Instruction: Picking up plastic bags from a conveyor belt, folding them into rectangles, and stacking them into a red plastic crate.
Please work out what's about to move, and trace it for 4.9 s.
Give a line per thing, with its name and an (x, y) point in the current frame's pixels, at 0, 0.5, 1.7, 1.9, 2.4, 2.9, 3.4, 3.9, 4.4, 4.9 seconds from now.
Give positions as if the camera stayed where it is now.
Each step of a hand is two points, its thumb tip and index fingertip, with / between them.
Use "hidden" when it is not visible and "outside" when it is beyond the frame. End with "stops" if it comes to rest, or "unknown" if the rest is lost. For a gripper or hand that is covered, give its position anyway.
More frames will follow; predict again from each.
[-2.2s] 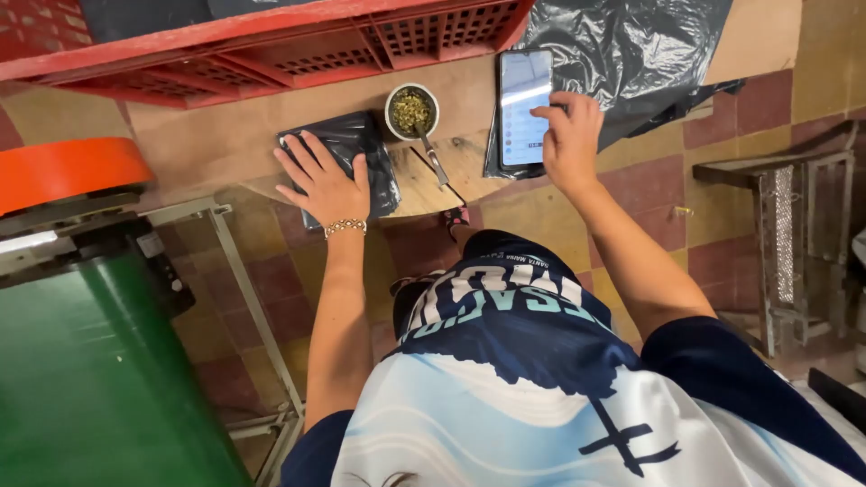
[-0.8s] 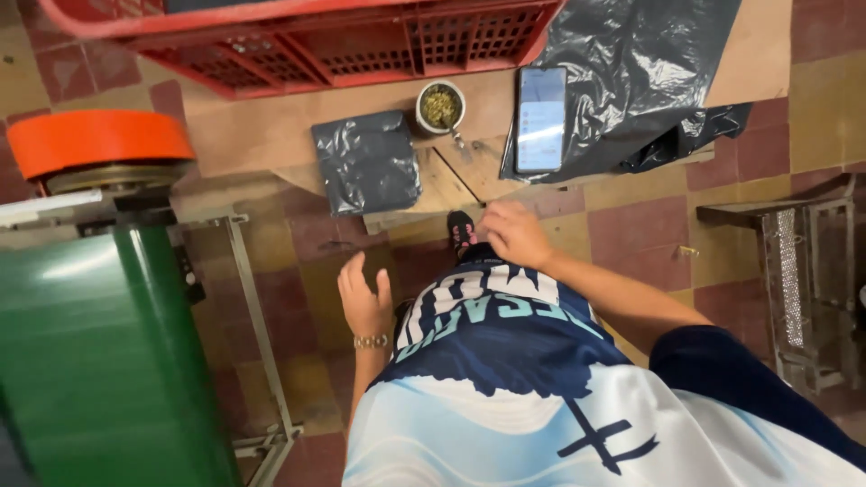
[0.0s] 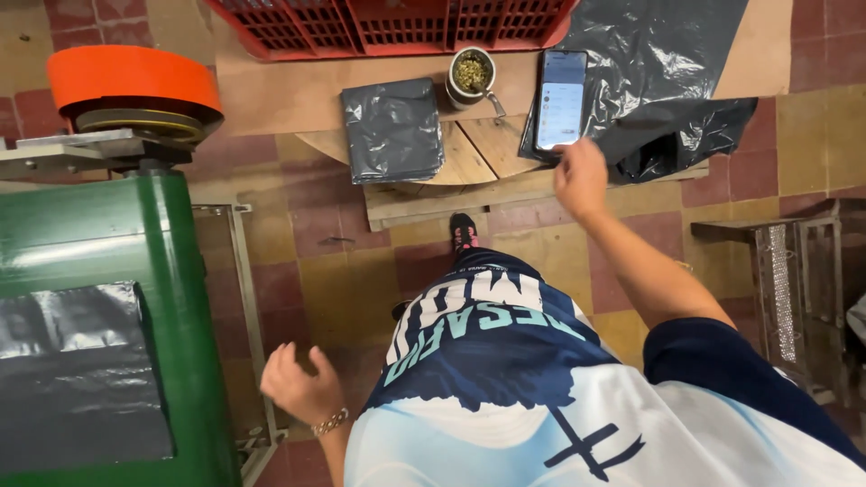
black plastic bag: (61, 376) (61, 376) outside outside outside (26, 382) outside (67, 397) (55, 402) (73, 397)
left hand: (306, 348)/(291, 345) (242, 399)/(203, 408) (193, 396)/(145, 411) (169, 408)/(129, 426) outside outside/(3, 454) outside/(16, 405) (97, 466)/(94, 457) (94, 388)/(44, 412) (160, 403)/(151, 405)
right hand: (567, 163)/(556, 151) (285, 301)/(273, 283) (117, 301)/(116, 277) (46, 327)/(15, 290) outside outside outside (92, 316)/(73, 331) (80, 407)/(28, 399) (168, 397)/(129, 415)

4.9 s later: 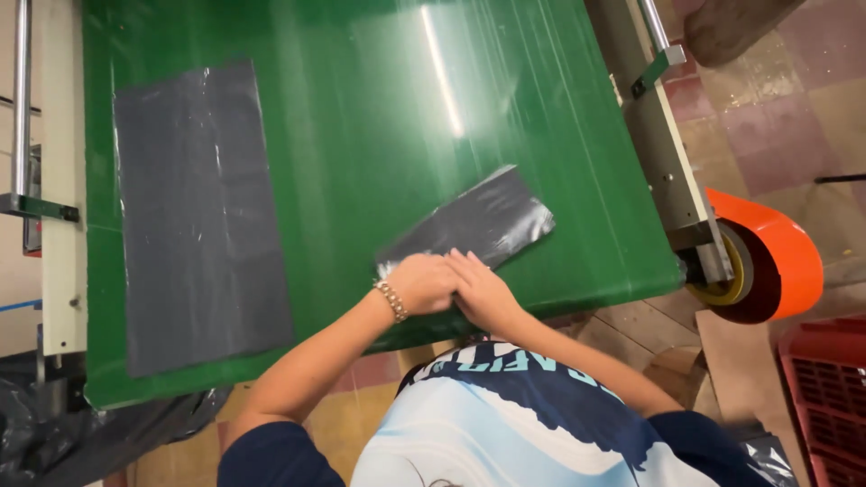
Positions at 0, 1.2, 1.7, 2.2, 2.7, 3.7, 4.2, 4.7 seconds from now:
black plastic bag: (467, 233) (492, 234) stops
black plastic bag: (202, 216) (216, 215) (214, 219) (221, 225) (221, 220) (275, 217) (270, 214) (271, 224)
left hand: (454, 295)/(452, 288) (276, 352)/(239, 325) (244, 328)/(229, 324) (239, 333)/(224, 327) (135, 366)/(140, 350) (133, 230)/(135, 232) (160, 266)/(134, 248) (203, 230)/(206, 218)
right hand: (454, 296)/(443, 271) (296, 341)/(259, 307) (243, 364)/(220, 303) (252, 350)/(225, 297) (220, 305)/(217, 313) (261, 167)/(278, 158) (273, 184)/(285, 154) (250, 149)/(251, 134)

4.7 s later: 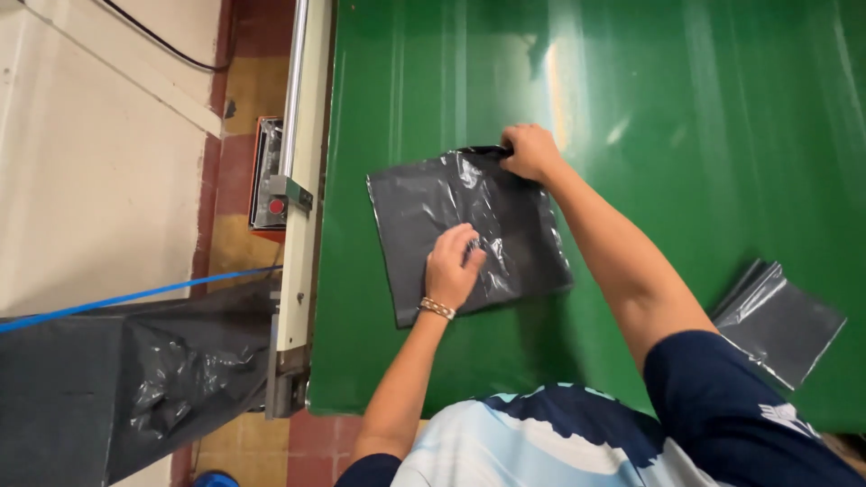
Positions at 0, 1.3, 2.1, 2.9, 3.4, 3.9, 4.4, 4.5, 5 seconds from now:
black plastic bag: (467, 235) (472, 264) (500, 263) (775, 312) (778, 307) (864, 366) outside outside outside
left hand: (482, 249)/(476, 234) (439, 319)/(424, 277) (472, 253)/(457, 257) (728, 289)/(710, 276) (747, 285)/(726, 279) (807, 329)/(822, 314) outside outside outside
right hand: (503, 163)/(506, 147) (517, 244)/(542, 200) (522, 275)/(515, 274) (804, 338)/outside (804, 322)/(853, 297) outside outside outside outside

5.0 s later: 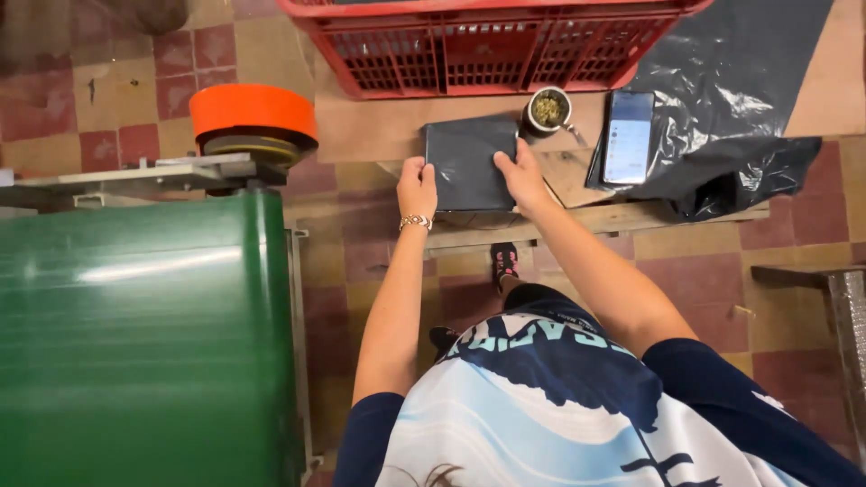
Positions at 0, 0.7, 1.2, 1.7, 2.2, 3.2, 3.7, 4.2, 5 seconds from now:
stack of folded black plastic bags: (474, 173) (463, 176) (379, 210) outside outside outside outside outside hidden
black plastic bag: hidden hidden hidden (70, 206) hidden hidden hidden hidden (89, 419)
left hand: (429, 166)/(426, 163) (456, 153)/(419, 161) (341, 241)/(315, 215) outside outside (450, 56)/(453, 39) unknown
right hand: (494, 155)/(499, 136) (484, 175)/(497, 156) (463, 193)/(458, 120) outside outside outside outside outside (238, 292)/(243, 262)

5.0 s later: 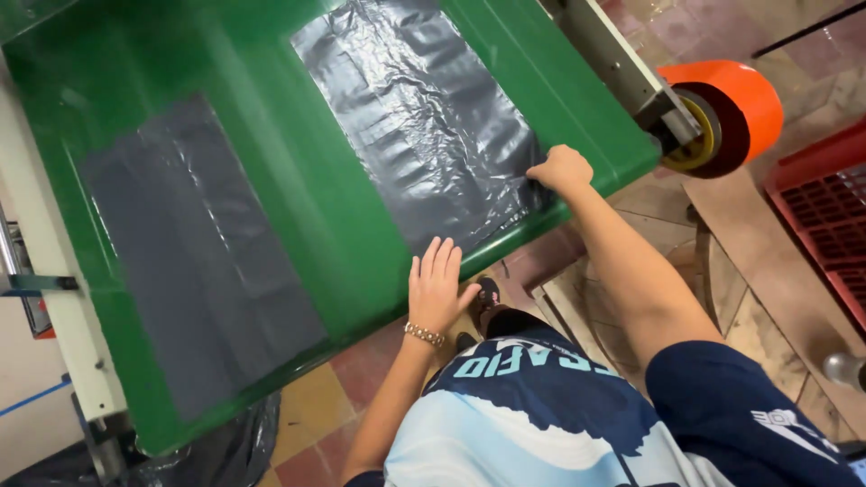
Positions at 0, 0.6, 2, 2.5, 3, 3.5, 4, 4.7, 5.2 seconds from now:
black plastic bag: (419, 124) (441, 107) (417, 121) (431, 127) (436, 141) (471, 145) (477, 138) (465, 143) (465, 143)
black plastic bag: (203, 254) (203, 254) (203, 254) (203, 254) (203, 254) (203, 254) (203, 254) (208, 254) (205, 220)
left hand: (479, 284)/(457, 250) (437, 263)/(435, 252) (321, 144)/(363, 130) (414, 156)/(385, 127) (425, 206)/(397, 177) (426, 135)/(435, 163) (443, 144)/(422, 137) (230, 356)/(221, 356) (51, 253)/(132, 256)
right hand: (526, 175)/(551, 165) (549, 158)/(545, 149) (471, 88)/(471, 73) (441, 138)/(435, 115) (446, 140)/(442, 100) (503, 187)/(496, 187) (524, 156)/(530, 148) (298, 344)/(280, 324) (209, 199)/(208, 197)

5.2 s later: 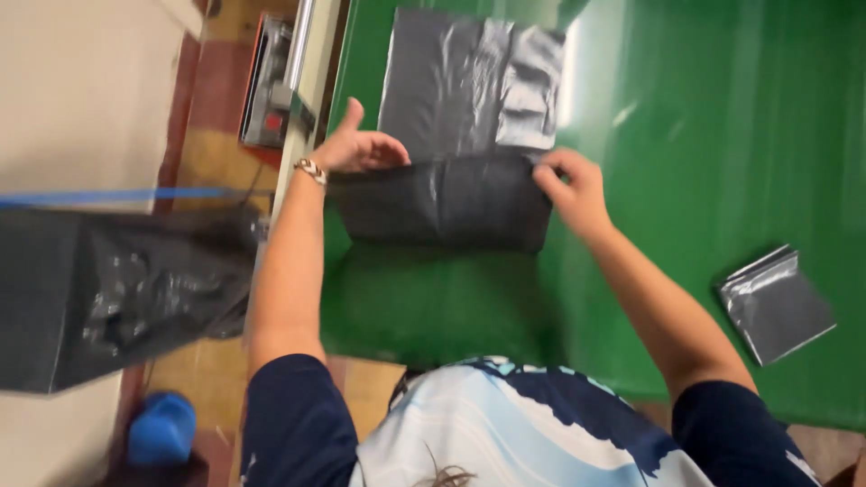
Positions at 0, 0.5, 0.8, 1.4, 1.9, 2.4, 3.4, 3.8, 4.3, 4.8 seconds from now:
black plastic bag: (457, 149) (470, 116) (473, 112) (461, 138) (466, 115) (465, 129) (465, 138) (467, 210) (469, 180) (707, 258)
left hand: (357, 101)/(407, 153) (405, 65)/(392, 61) (410, 53)/(393, 39) (359, 49)/(410, 82) (354, 42)/(402, 46) (380, 56)/(445, 86) (413, 169)/(406, 172) (464, 191)/(464, 209) (463, 167)/(446, 154) (746, 256)/(754, 232)
right hand: (537, 171)/(538, 170) (534, 42)/(553, 22) (531, 46)/(548, 30) (544, 130)/(543, 128) (538, 44)/(547, 38) (542, 121)/(535, 117) (463, 200)/(448, 166) (483, 247)/(473, 236) (499, 207)/(496, 202) (746, 296)/(792, 287)

